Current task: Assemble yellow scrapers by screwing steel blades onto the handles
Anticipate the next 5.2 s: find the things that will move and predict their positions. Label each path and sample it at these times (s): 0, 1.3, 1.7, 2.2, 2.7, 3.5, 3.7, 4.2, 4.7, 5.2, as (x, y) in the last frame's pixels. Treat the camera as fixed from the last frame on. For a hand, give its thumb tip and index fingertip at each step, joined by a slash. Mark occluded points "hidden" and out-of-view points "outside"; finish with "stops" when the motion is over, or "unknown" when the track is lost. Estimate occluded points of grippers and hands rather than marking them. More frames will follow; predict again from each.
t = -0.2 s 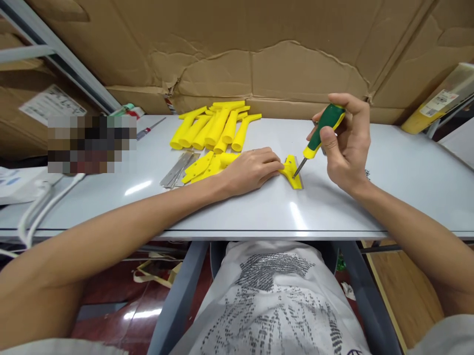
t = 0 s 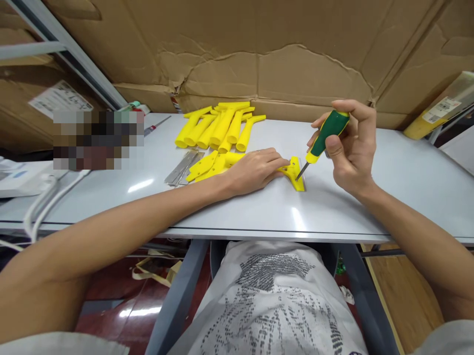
right hand: (326, 142)/(331, 106) (309, 150)/(337, 104) (332, 132)/(339, 89) (322, 139)/(324, 101) (324, 142)/(324, 104) (306, 152)/(325, 112) (309, 154)/(323, 110) (331, 133)/(333, 93) (328, 139)/(326, 103) (325, 144)/(324, 106)

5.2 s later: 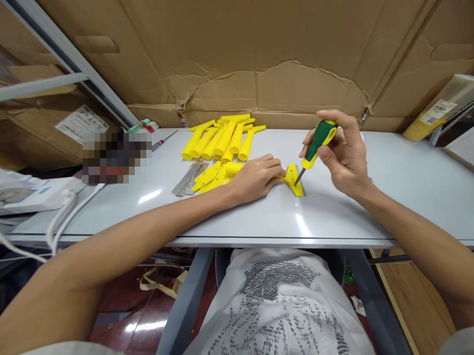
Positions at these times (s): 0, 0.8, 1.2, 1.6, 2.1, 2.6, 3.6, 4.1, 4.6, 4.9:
yellow scraper with steel blade: (288, 177) (288, 178) (288, 178) (288, 179) (288, 183) (287, 182) (288, 183) (279, 162) (258, 122) (216, 80)
green and yellow screwdriver: (315, 149) (313, 152) (305, 151) (302, 155) (314, 141) (313, 143) (303, 144) (318, 155) (315, 177) (315, 177)
left hand: (285, 179)/(285, 178) (284, 178)/(284, 178) (283, 178)/(285, 179) (283, 178)/(285, 179) (283, 179)/(285, 181) (283, 179)/(285, 181) (282, 179)/(287, 182) (280, 165)/(285, 163) (263, 130)/(266, 106) (228, 83)/(205, 54)
right hand: (320, 153)/(317, 117) (314, 153)/(314, 124) (323, 147)/(320, 116) (320, 163)/(321, 121) (323, 141)/(325, 114) (323, 143)/(324, 117) (309, 154)/(320, 104) (311, 142)/(319, 127) (307, 152)/(309, 149) (344, 162)/(343, 150)

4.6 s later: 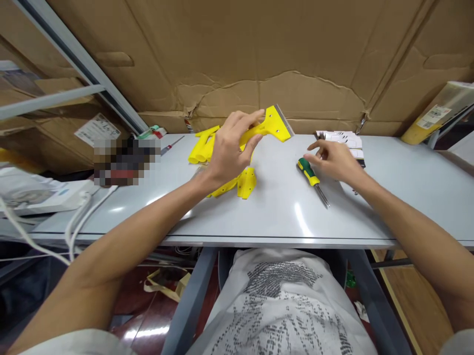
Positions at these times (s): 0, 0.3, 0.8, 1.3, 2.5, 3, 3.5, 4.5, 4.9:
yellow scraper with steel blade: (261, 128) (224, 92) (226, 99) (239, 110) (236, 106) (247, 114) (249, 120) (276, 136) (302, 163)
black and white card sleeve: hidden (341, 151) (343, 161) (313, 143) (304, 144) (304, 154) (295, 157) (300, 147) (288, 159)
left hand: (266, 136)/(269, 114) (235, 96)/(214, 70) (231, 97)/(215, 85) (241, 110)/(232, 103) (234, 108)/(222, 106) (244, 113)/(231, 101) (248, 121)/(238, 120) (266, 141)/(264, 136) (290, 170)/(284, 174)
right hand: (307, 156)/(309, 153) (343, 165)/(342, 153) (340, 164)/(341, 153) (320, 135)/(319, 142) (320, 131)/(313, 142) (316, 132)/(318, 151) (308, 146)/(305, 152) (301, 165)/(300, 149) (292, 174)/(293, 155)

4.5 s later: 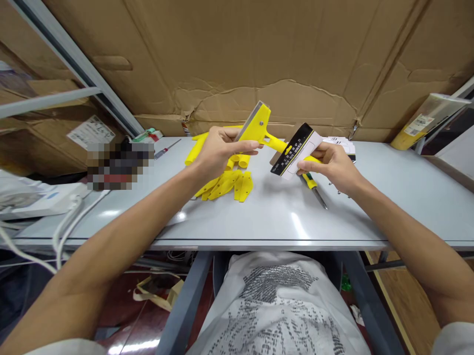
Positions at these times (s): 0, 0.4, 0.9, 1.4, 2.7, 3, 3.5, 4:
yellow scraper with steel blade: (273, 141) (297, 167) (293, 165) (376, 143) (364, 167) stops
black and white card sleeve: (295, 152) (284, 163) (276, 153) (364, 131) hidden hidden hidden (365, 147)
stack of card sleeves: (338, 148) (338, 148) (338, 148) (338, 148) (330, 152) (330, 149) (324, 149) (318, 149)
left hand: (263, 145)/(261, 140) (286, 174)/(280, 177) (274, 147)/(268, 148) (265, 153)/(262, 139) (323, 165)/(318, 138) (323, 160)/(315, 142) (317, 160)/(313, 137) (310, 160)/(308, 135)
right hand: (296, 168)/(295, 153) (288, 177)/(289, 159) (289, 176)/(278, 149) (367, 138)/(369, 130) (335, 142)/(340, 139) (332, 148)/(338, 137) (323, 152)/(330, 141) (319, 150)/(324, 138)

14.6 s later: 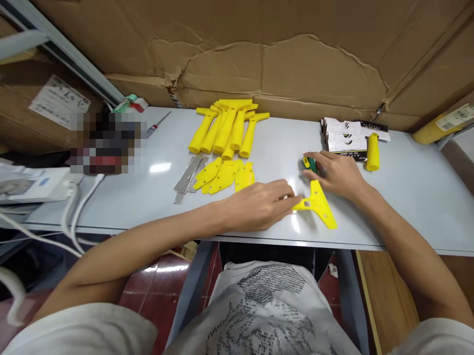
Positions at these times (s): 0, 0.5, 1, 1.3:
yellow scraper handle: (295, 204) (282, 209) stops
left hand: (289, 206)/(299, 206) (229, 179)/(234, 176) (226, 190)/(232, 178) (234, 190)/(241, 177)
right hand: (304, 171)/(304, 158) (295, 175)/(284, 173) (251, 190)/(247, 186) (257, 188)/(246, 179)

